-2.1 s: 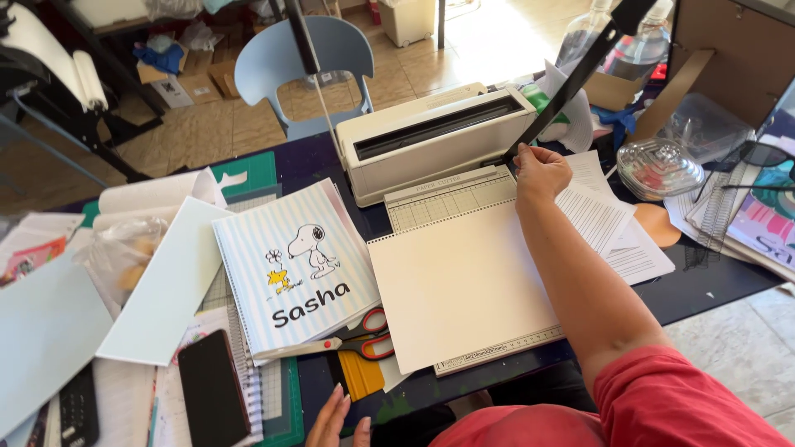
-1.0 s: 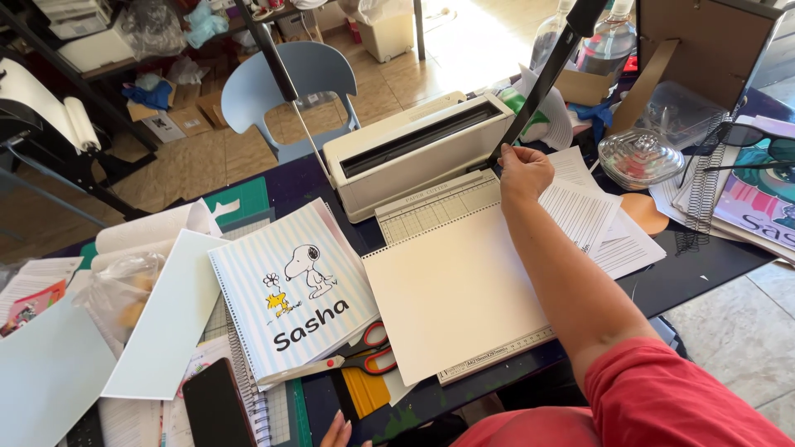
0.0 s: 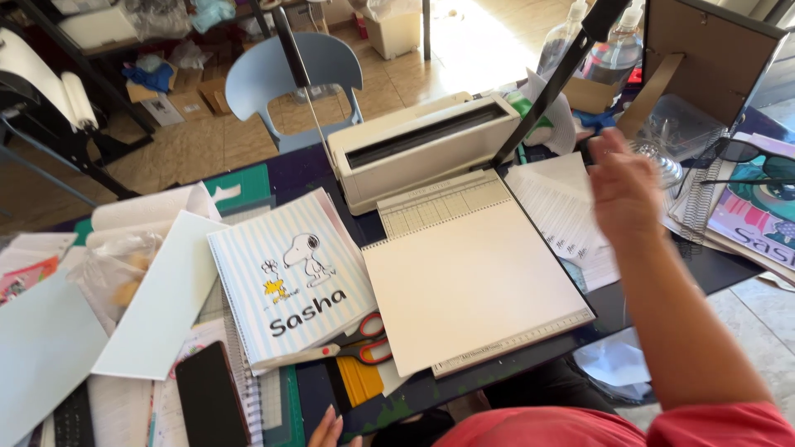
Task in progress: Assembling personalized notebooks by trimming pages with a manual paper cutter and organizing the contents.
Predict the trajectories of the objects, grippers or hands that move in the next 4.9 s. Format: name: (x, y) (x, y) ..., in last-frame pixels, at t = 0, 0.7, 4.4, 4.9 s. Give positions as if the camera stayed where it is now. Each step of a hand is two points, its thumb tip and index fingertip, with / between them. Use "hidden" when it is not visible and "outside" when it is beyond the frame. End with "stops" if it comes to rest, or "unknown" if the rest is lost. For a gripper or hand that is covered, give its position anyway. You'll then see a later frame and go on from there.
blank cream hole-punched sheet: (472, 284) (472, 284) (506, 283) (502, 286)
right hand: (606, 158)/(619, 164) (676, 352)/(661, 333) (561, 264)/(555, 245) (549, 266)/(554, 224)

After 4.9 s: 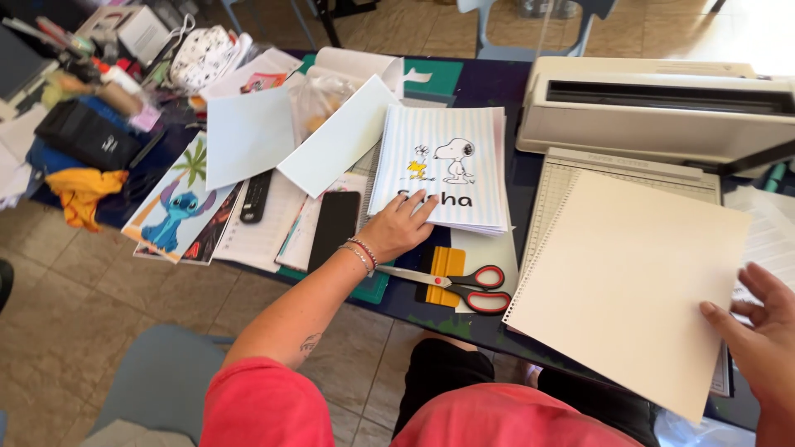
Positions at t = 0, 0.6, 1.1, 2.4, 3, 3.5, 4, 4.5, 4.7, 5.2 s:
blank cream hole-punched sheet: (634, 286) (653, 312) stops
stack of lined hole-punched pages: hidden (498, 170) (445, 143) (546, 136) (643, 245) (745, 186) (702, 228) (689, 217) (695, 224) (699, 193)
striped Snoopy 'Sasha' cover with backing sheets: (440, 164) (444, 148) (416, 96) (410, 157) (413, 175) stops
left hand: (427, 224)/(420, 228) (401, 191)/(429, 176) (357, 143)/(363, 123) (388, 238)/(404, 210) (562, 212)/(559, 197) (619, 209)/(613, 177) (627, 251)/(622, 233) (624, 247)/(626, 228) (619, 253)/(624, 231) (616, 221)/(611, 211)
right hand: (706, 306)/(752, 267) (689, 317)/(722, 273) (537, 248)/(535, 229) (588, 139)/(585, 102) (751, 251)/(731, 206) outside (781, 258)/outside (782, 251)/outside (782, 247)/outside (793, 245)/outside

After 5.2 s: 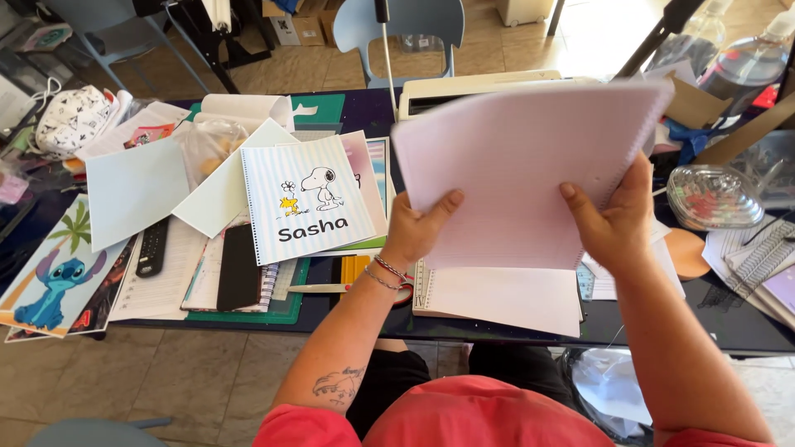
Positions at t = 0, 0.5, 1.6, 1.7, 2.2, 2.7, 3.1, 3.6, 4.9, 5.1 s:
stack of lined hole-punched pages: (522, 168) (485, 141) (530, 252) (527, 246) (519, 236) (511, 237) (510, 238) (512, 298) stops
striped Snoopy 'Sasha' cover with backing sheets: (307, 199) (307, 199) (307, 199) (307, 199) (307, 199) (307, 199) (307, 199) (309, 192) (321, 161) (384, 202)
pink Snoopy title page: (361, 174) (361, 174) (361, 174) (361, 174) (361, 174) (361, 174) (361, 174) (361, 174) (386, 189) (423, 259)
left hand: (459, 198)/(458, 192) (412, 136)/(402, 175) (528, 332)/(533, 328) (538, 327)/(540, 324) (546, 302)/(550, 300) (535, 298)/(544, 303) (487, 315)/(503, 316) (307, 262)/(302, 220) (306, 260)/(303, 227) (366, 283)/(366, 258)
right hand: (571, 189)/(612, 145) (560, 189)/(590, 167) (556, 182)/(540, 160) (545, 177)/(531, 157) (517, 181)/(509, 154) (516, 180)/(505, 154) (511, 175)/(496, 144) (392, 176)/(405, 163) (402, 166)/(409, 137) (424, 179)/(432, 169)

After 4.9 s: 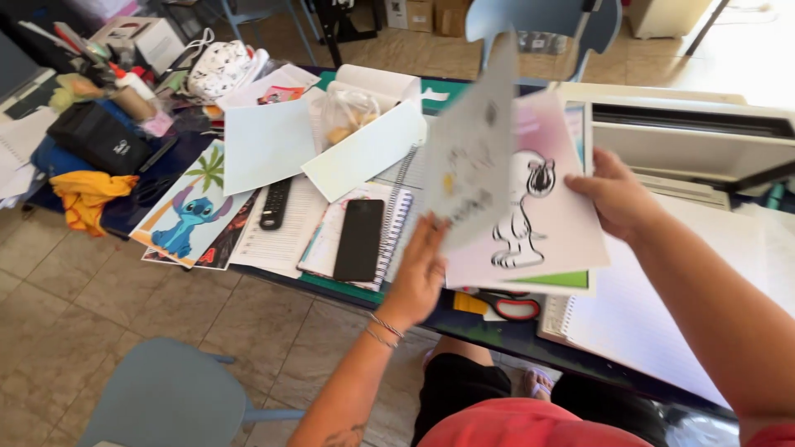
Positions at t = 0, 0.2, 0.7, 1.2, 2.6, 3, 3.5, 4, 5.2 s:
striped Snoopy 'Sasha' cover with backing sheets: (470, 155) (517, 210) (552, 147) (707, 240) (710, 247) (691, 252) (679, 256) (750, 261) (446, 209)
pink Snoopy title page: (534, 199) (558, 283) (591, 293) hidden hidden outside outside hidden (685, 302)
left hand: (442, 257)/(446, 222) (488, 293)/(491, 265) (486, 206)/(467, 182) (617, 236)/(614, 206) (655, 241)/(643, 221) (652, 242)/(645, 236) (632, 247)/(620, 221) (646, 253)/(641, 220) (413, 192)/(389, 170)
right hand: (559, 177)/(570, 146) (573, 195)/(578, 184) (651, 208)/(660, 169) (775, 281)/outside outside outside outside outside (772, 328)/(761, 322)

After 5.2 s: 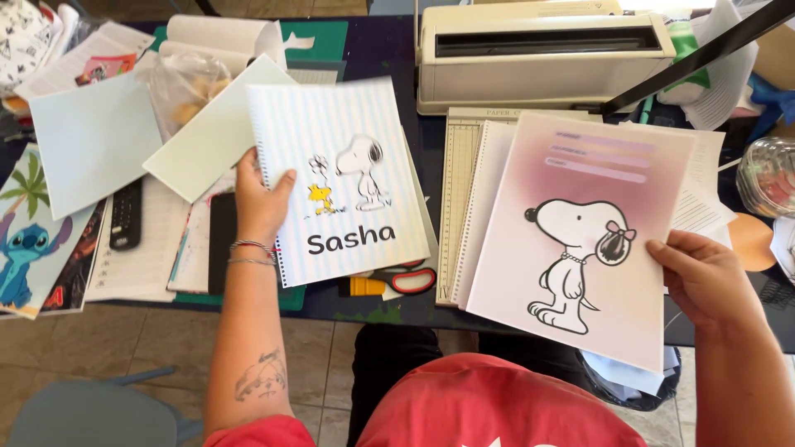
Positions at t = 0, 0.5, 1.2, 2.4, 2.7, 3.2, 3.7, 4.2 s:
striped Snoopy 'Sasha' cover with backing sheets: (338, 180) (358, 192) stops
pink Snoopy title page: (579, 236) (566, 232) (564, 228) (564, 232) (563, 233) (563, 231) (562, 228) (556, 227)
left hand: (289, 173)/(255, 150) (493, 325)/(493, 252) (512, 331)/(497, 239) (494, 242)/(491, 202) (491, 240)/(490, 202) (492, 242)/(487, 205) (497, 250)/(489, 204) (488, 246)/(478, 198)
right hand: (652, 246)/(644, 242) (636, 238)/(625, 227) (635, 229)/(641, 210) (627, 227)/(641, 204) (641, 243)/(647, 218) (629, 275)/(653, 233) (621, 281)/(655, 237) (632, 286)/(668, 237)

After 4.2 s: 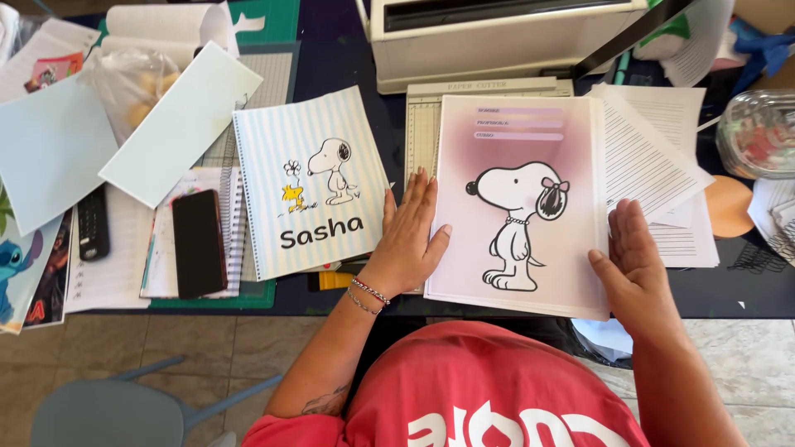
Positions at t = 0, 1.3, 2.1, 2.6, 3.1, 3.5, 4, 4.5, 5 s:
left hand: (447, 229)/(435, 179) (449, 306)/(439, 253) (453, 305)/(446, 257) (454, 306)/(444, 257) (456, 308)/(442, 259) (459, 307)/(446, 259) stops
right hand: (597, 259)/(633, 205) (562, 328)/(608, 249) (564, 327)/(608, 251) (592, 311)/(619, 248) (648, 275)/(630, 246) (646, 260)/(629, 242) (622, 279)/(628, 237) (645, 258)/(633, 239) (619, 257)/(619, 222)

